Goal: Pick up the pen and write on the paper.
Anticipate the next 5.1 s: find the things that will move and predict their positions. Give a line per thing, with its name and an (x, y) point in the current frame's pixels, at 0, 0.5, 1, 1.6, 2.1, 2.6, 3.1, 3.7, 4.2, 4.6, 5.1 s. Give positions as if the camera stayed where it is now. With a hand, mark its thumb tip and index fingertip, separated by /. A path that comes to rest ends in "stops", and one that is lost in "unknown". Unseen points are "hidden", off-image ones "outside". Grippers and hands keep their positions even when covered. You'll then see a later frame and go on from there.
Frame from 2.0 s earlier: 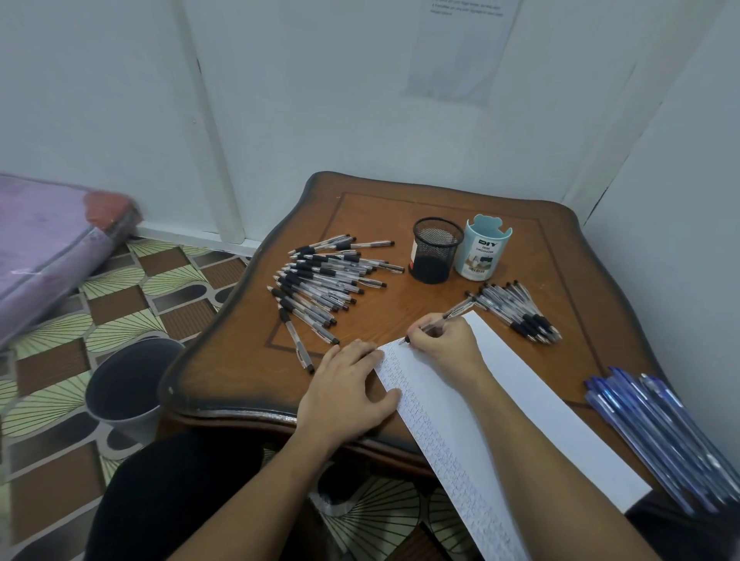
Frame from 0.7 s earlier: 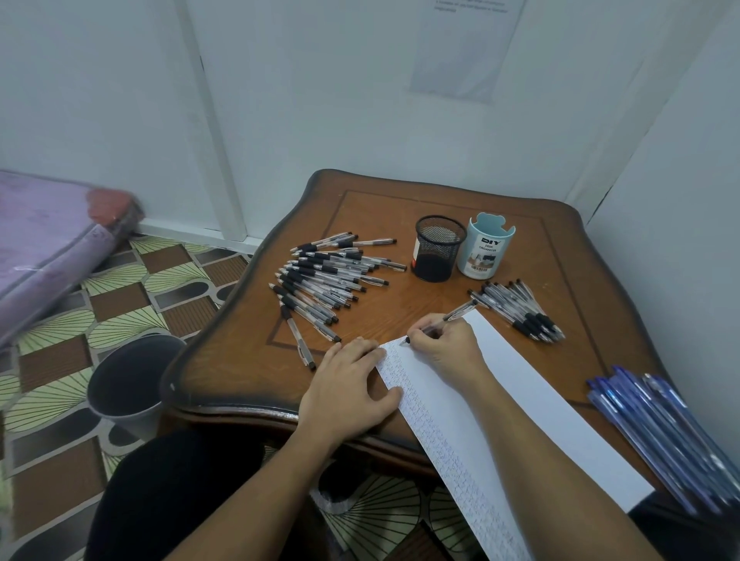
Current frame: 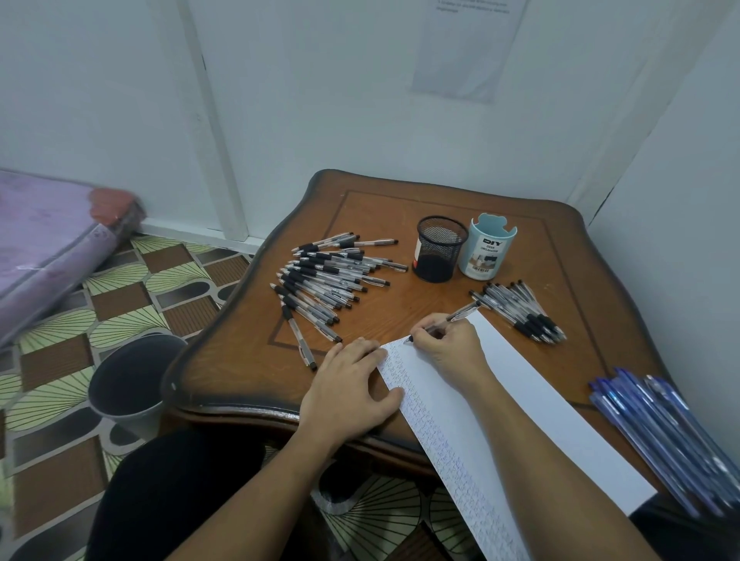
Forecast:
clear pen with black grip: (446, 320) (455, 309) (448, 304) (474, 284) (534, 301) hidden hidden hidden hidden hidden hidden
clear pen with black grip: hidden hidden hidden hidden hidden hidden (395, 271) (461, 306) (449, 326) (446, 323) (442, 326)
right hand: (417, 331)/(411, 338) (440, 304)/(429, 312) (431, 313)/(465, 282) (467, 299)/(467, 279) (523, 308)/(520, 290) (395, 289)/(391, 272) (416, 260)/(416, 257) (485, 267)/(450, 277) (417, 328)/(408, 324) (414, 333)/(407, 338) (412, 335)/(405, 341)

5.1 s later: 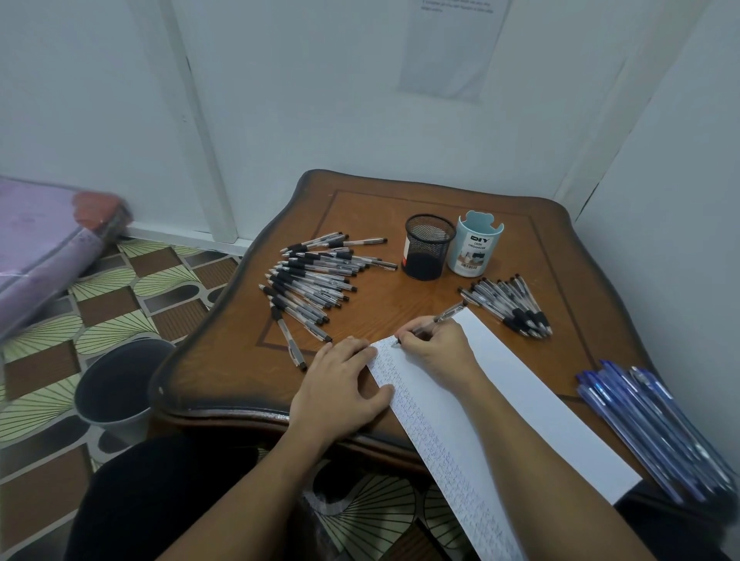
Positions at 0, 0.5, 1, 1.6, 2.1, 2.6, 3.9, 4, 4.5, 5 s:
clear pen with black grip: (431, 323) (435, 322) (435, 323) (435, 323) (449, 313) (450, 295) hidden hidden hidden hidden
clear pen with black grip: hidden hidden hidden hidden hidden hidden hidden hidden (356, 276) (473, 309)
right hand: (401, 333)/(395, 339) (406, 332)/(399, 336) (404, 333)/(398, 338) (406, 333)/(399, 339) (423, 311)/(413, 319) (433, 294)/(448, 274) (385, 298)/(374, 288) (368, 294)/(351, 276) (383, 269)/(380, 272) (465, 252)/(467, 271)

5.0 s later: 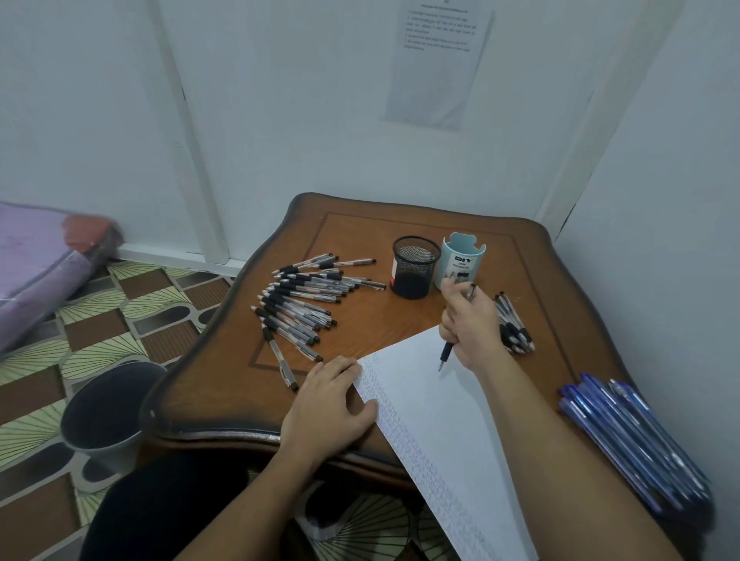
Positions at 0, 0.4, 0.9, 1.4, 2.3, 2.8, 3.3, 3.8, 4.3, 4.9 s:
clear pen with black grip: (457, 327) (419, 326) (420, 338) (413, 342) (416, 344) (417, 343) (421, 339) (428, 324) (437, 312) (509, 310)
right hand: (448, 273)/(450, 291) (407, 320)/(405, 326) (392, 348)/(386, 355) (386, 353)/(381, 358) (389, 353)/(384, 358) (390, 352)/(385, 359) (393, 352)/(387, 359) (404, 329)/(419, 309) (428, 315)/(433, 293) (496, 304)/(500, 299)

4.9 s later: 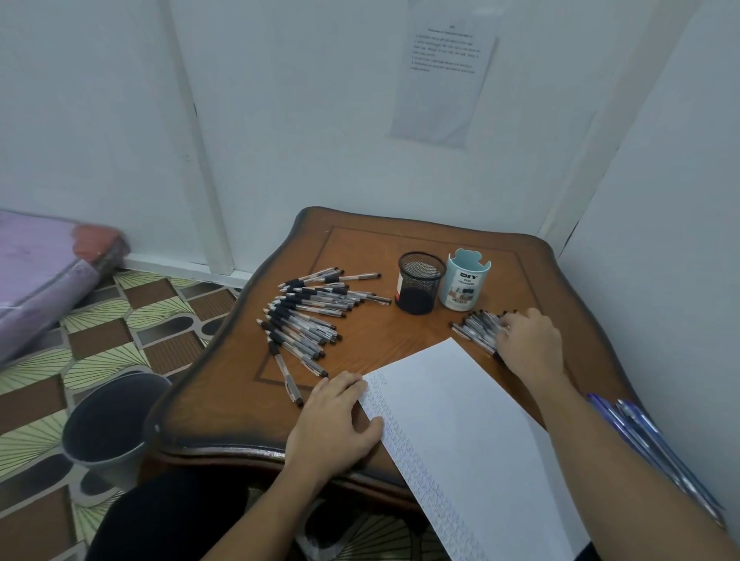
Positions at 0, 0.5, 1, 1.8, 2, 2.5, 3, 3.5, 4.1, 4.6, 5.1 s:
clear pen with black grip: (515, 327) (534, 339) stops
clear pen with black grip: hidden hidden (354, 315) (448, 351) (433, 343) (427, 356) (419, 360) stops
right hand: (501, 321)/(505, 316) (339, 332)/(337, 323) (381, 304)/(378, 306) (447, 311)/(436, 307) (459, 311)/(419, 332) (392, 366)/(385, 367) (392, 377)/(392, 383) (389, 375)/(388, 383) (395, 374)/(391, 382) stops

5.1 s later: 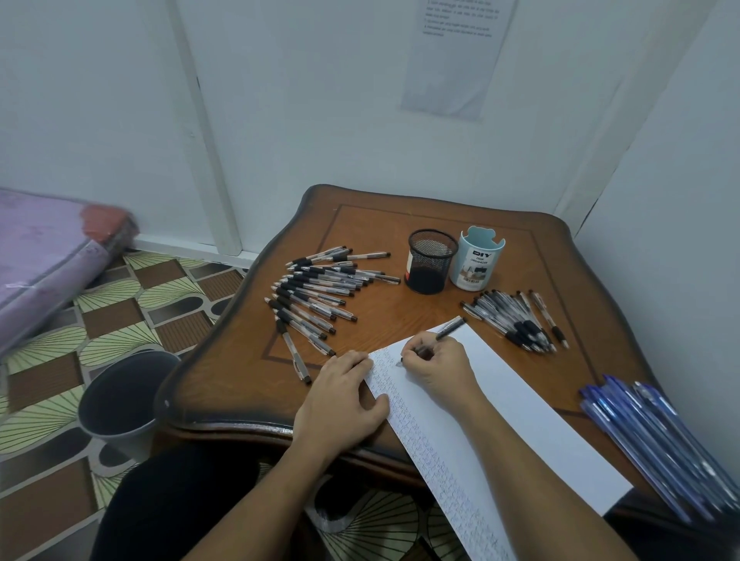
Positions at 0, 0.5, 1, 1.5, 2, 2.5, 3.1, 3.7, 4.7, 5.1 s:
clear pen with black grip: (432, 340) (457, 323) (446, 318) (477, 289) (530, 306) hidden hidden hidden hidden hidden
clear pen with black grip: (332, 310) (332, 310) (332, 310) (332, 310) (332, 310) (332, 310) (430, 302) (440, 321) (439, 344) (437, 346)
right hand: (406, 354)/(403, 362) (430, 328)/(421, 332) (417, 327)/(438, 306) (468, 307)/(480, 290) (512, 305)/(520, 299) (355, 313)/(357, 303) (457, 263)/(450, 257) (470, 292)/(425, 312) (408, 355)/(408, 360) (406, 355)/(417, 365)

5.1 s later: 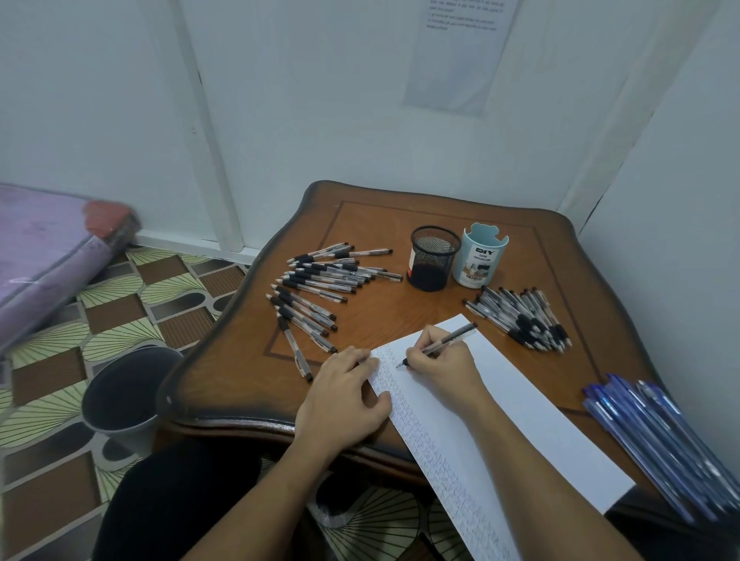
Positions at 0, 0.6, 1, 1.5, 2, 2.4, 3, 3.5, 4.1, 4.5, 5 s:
clear pen with black grip: (439, 344) (437, 344) (440, 343) (439, 344) (441, 343) (453, 336) (455, 312) (467, 306) (550, 312) hidden hidden
right hand: (408, 353)/(419, 363) (407, 354)/(417, 362) (409, 351)/(422, 363) (409, 353)/(420, 364) (411, 349)/(423, 362) (421, 334)/(425, 348) (437, 312)/(450, 294) (460, 313)/(461, 286) (551, 307)/(547, 300) (508, 281)/(501, 279) (335, 300)/(333, 294)

